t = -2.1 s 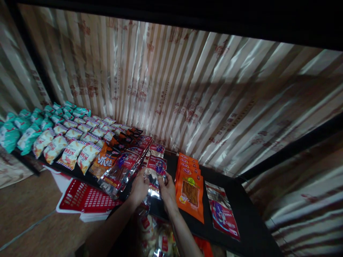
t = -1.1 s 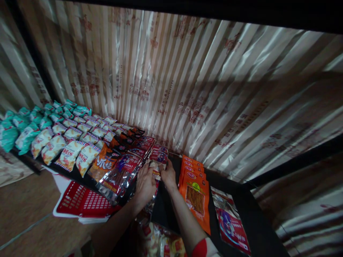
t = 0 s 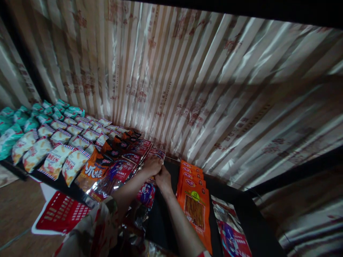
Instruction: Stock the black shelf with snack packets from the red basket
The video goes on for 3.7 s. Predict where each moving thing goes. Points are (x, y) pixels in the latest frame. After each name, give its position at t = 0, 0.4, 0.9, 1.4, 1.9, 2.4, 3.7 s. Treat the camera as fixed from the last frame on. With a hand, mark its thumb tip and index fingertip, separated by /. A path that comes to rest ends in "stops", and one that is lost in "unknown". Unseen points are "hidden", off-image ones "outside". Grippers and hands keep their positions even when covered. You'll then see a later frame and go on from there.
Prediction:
left hand: (161, 161)/(162, 164) (160, 162)/(162, 164) (158, 164)/(158, 160) (158, 168)/(159, 160) (158, 168)/(162, 162) (158, 169)/(160, 163) (158, 171)/(159, 163)
right hand: (157, 171)/(155, 164) (156, 171)/(155, 164) (158, 174)/(156, 168) (162, 169)/(161, 166) (161, 165)/(158, 163) (159, 164)/(158, 161) (164, 165)/(159, 163)

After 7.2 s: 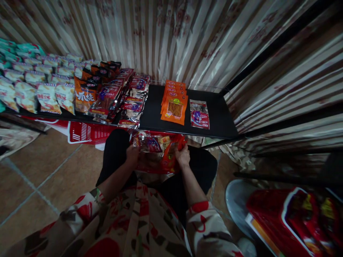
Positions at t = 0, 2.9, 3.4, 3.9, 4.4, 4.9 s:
red and silver snack packet: hidden (169, 143) (168, 142) (161, 136) (155, 132) (154, 125)
left hand: (140, 146)/(140, 146) (154, 154)/(152, 149) (159, 151)/(159, 143) (161, 153)/(161, 144) (153, 142)/(156, 140) (152, 132)/(155, 134)
right hand: (177, 148)/(186, 144) (170, 147)/(171, 149) (165, 143)/(165, 146) (156, 137)/(159, 139) (158, 135)/(159, 133) (159, 133)/(160, 131)

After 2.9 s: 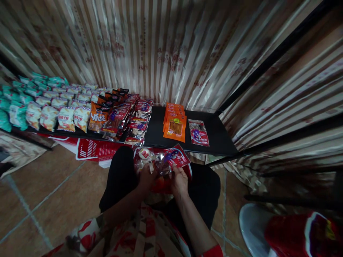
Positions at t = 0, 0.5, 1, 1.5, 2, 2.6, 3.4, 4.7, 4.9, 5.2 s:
red and silver snack packet: (171, 160) (170, 158) (164, 153) (158, 149) (157, 142) (144, 128) (142, 113) stops
left hand: (157, 171)/(155, 166) (162, 168)/(162, 160) (165, 169)/(163, 160) (157, 158)/(159, 156) (155, 148)/(158, 151) (142, 129)/(140, 127) (137, 127)/(137, 120) (145, 123)/(145, 115) stops
right hand: (172, 163)/(173, 166) (168, 159)/(168, 162) (159, 154)/(161, 155) (161, 152)/(162, 150) (162, 149)/(163, 148) (148, 127)/(150, 127) (143, 116)/(147, 112) (148, 116)/(149, 112) (142, 111)/(142, 108) (139, 111)/(140, 109)

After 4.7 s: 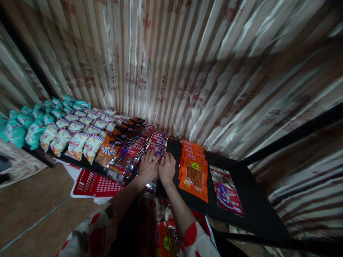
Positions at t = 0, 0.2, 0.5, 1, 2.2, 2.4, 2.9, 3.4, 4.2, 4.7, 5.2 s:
red and silver snack packet: (226, 190) (226, 190) (226, 190) (226, 190) (226, 190) (226, 190) (226, 187) (227, 192) (223, 224) (214, 231) (190, 224)
left hand: (158, 165)/(159, 155) (159, 167)/(158, 154) (159, 167)/(158, 156) (158, 167)/(158, 156) (158, 164)/(160, 154) (167, 170)/(169, 162) (214, 218)/(218, 202) (223, 238)/(226, 214) (205, 249)/(210, 224) (190, 234)/(185, 214) (183, 226)/(181, 224)
right hand: (163, 158)/(164, 151) (156, 151)/(156, 145) (152, 149)/(154, 145) (154, 148)/(154, 143) (162, 160)/(162, 155) (172, 165)/(170, 161) (232, 194)/(240, 190) (234, 204)/(246, 203) (215, 236)/(220, 232) (205, 241)/(207, 237) (181, 244)/(176, 240)

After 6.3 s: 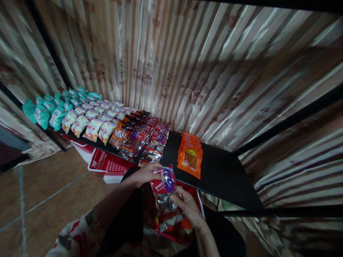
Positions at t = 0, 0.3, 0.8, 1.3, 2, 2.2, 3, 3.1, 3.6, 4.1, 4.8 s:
red and silver snack packet: (165, 190) (160, 186) (155, 177) (151, 177) (158, 166) (158, 166) (164, 161) (162, 160) (153, 149) (153, 150) (155, 146)
left hand: (165, 178)/(166, 172) (159, 166)/(157, 160) (153, 166)/(150, 157) (153, 160)/(154, 155) (152, 167)/(149, 156) (151, 170)/(150, 158) (146, 168)/(149, 162) (147, 169)/(149, 162) (143, 163)/(144, 158) (142, 164)/(142, 160) (157, 154)/(160, 148)
right hand: (170, 197)/(167, 192) (165, 187)/(164, 180) (160, 178)/(166, 168) (159, 166)/(158, 165) (163, 160)/(164, 163) (164, 160)/(164, 162) (174, 157)/(174, 162) (173, 155)/(172, 159) (163, 146)/(161, 150) (163, 147)/(163, 147) (163, 147)/(164, 148)

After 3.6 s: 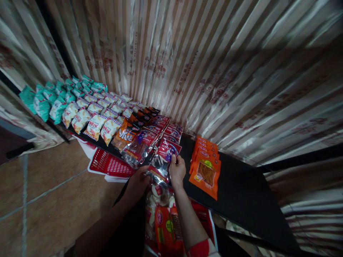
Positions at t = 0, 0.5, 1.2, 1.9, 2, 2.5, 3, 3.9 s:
red and silver snack packet: (163, 161) (163, 161) (166, 157) (166, 156) (166, 155) (164, 154) stops
left hand: (150, 176)/(151, 169) (148, 176)/(149, 169) (168, 167)/(172, 158) (171, 158)/(171, 150) (172, 159)/(171, 150) (173, 165)/(172, 153) stops
right hand: (175, 156)/(171, 158) (174, 155)/(174, 155) (175, 156)/(175, 156) (176, 157)/(180, 154) (178, 157)/(182, 152) (167, 139)/(177, 132) (166, 141)/(174, 134) (170, 142)/(172, 136)

